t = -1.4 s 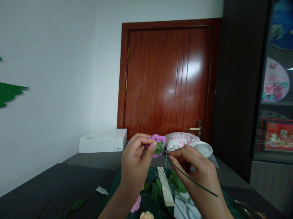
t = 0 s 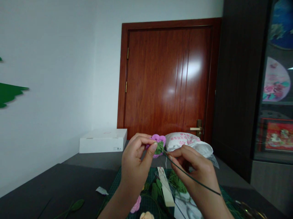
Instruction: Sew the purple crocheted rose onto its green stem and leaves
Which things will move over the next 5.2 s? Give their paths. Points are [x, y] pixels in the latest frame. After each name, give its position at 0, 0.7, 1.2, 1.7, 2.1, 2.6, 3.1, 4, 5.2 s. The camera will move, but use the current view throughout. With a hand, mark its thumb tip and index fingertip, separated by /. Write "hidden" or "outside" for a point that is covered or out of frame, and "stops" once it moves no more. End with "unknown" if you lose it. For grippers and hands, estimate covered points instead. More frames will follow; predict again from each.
purple crocheted rose with green stem: [159, 147] [161, 146] [159, 144] [163, 146] [166, 150] [163, 152] [164, 154] [164, 155] [163, 153]
metal needle with green yarn: [165, 153] [165, 151] [163, 152] [167, 152] [171, 151] [168, 151] [168, 151] [169, 152] [161, 148]
left hand: [154, 145]/[155, 145] [157, 148]/[159, 148] [152, 148]/[156, 151] [156, 150]/[159, 151] [158, 151]/[161, 153] [158, 149]/[157, 150] [159, 149]/[158, 151] [162, 151]/[159, 153] [161, 150]/[155, 147]
right hand: [172, 159]/[169, 165] [170, 156]/[169, 164] [169, 156]/[163, 157] [173, 154]/[169, 158] [179, 151]/[173, 154] [175, 152]/[172, 157] [173, 152]/[173, 159] [172, 151]/[172, 159] [172, 155]/[172, 150]

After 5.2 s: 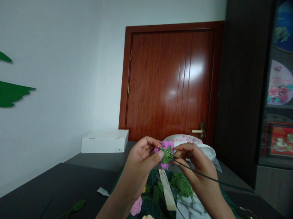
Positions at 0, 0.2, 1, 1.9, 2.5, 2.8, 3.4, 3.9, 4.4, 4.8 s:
purple crocheted rose with green stem: [167, 155] [161, 150] [172, 167] [170, 171] [167, 170] [161, 158] [160, 158] [157, 151] [155, 146] [155, 145]
metal needle with green yarn: [165, 150] [161, 146] [177, 156] [190, 153] [200, 136] [173, 148] [178, 149] [170, 152] [165, 148] [164, 149]
left hand: [165, 152]/[160, 149] [161, 148]/[155, 142] [177, 168]/[172, 157] [174, 161]/[171, 162] [170, 163]/[170, 159] [164, 150]/[164, 147] [165, 155]/[166, 149] [159, 147]/[157, 144] [156, 145]/[155, 140] [155, 143]/[155, 139]
right hand: [176, 157]/[176, 153] [175, 156]/[177, 160] [179, 150]/[180, 158] [185, 146]/[182, 157] [194, 140]/[192, 148] [165, 157]/[166, 163] [165, 157]/[165, 161] [176, 157]/[173, 156] [176, 157]/[172, 159] [175, 158]/[170, 158]

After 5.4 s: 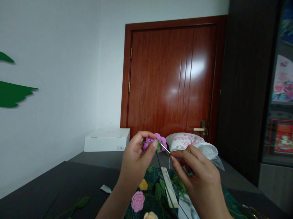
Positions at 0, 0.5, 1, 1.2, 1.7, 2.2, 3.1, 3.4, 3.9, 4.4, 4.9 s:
purple crocheted rose with green stem: [157, 144] [157, 143] [157, 146] [156, 148] [159, 153] [160, 158] [157, 152] [157, 156] [160, 160] [160, 160] [159, 158]
metal needle with green yarn: [166, 149] [167, 148] [168, 152] [167, 152] [168, 152] [171, 155] [170, 152] [169, 156] [172, 157] [172, 156] [171, 154]
left hand: [157, 142]/[156, 138] [158, 144]/[158, 138] [157, 150]/[159, 142] [157, 149]/[159, 143] [160, 152]/[160, 146] [162, 155]/[163, 148] [159, 153]/[162, 145] [159, 158]/[162, 149] [162, 160]/[166, 152] [163, 159]/[164, 152] [162, 155]/[164, 149]
right hand: [175, 158]/[171, 159] [175, 158]/[171, 161] [176, 158]/[171, 157] [177, 156]/[172, 157] [181, 152]/[175, 153] [185, 151]/[176, 153] [182, 160]/[175, 158] [178, 160]/[173, 160] [186, 155]/[177, 157] stops

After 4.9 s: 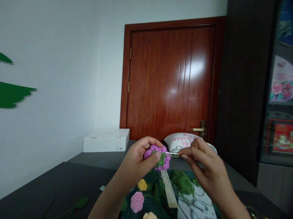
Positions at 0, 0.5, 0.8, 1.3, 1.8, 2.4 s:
purple crocheted rose with green stem: [158, 158] [158, 152] [157, 151] [159, 154] [162, 160] [165, 169]
metal needle with green yarn: [171, 153] [168, 153] [168, 153] [169, 152] [173, 155] [176, 160]
left hand: [161, 155]/[163, 148] [159, 150]/[158, 143] [159, 150]/[158, 144] [161, 152]/[162, 146] [163, 158]/[166, 152] [166, 165]/[169, 160]
right hand: [185, 154]/[178, 156] [181, 160]/[174, 159] [180, 160]/[174, 160] [182, 155]/[174, 154] [188, 150]/[178, 154] [182, 152]/[177, 160]

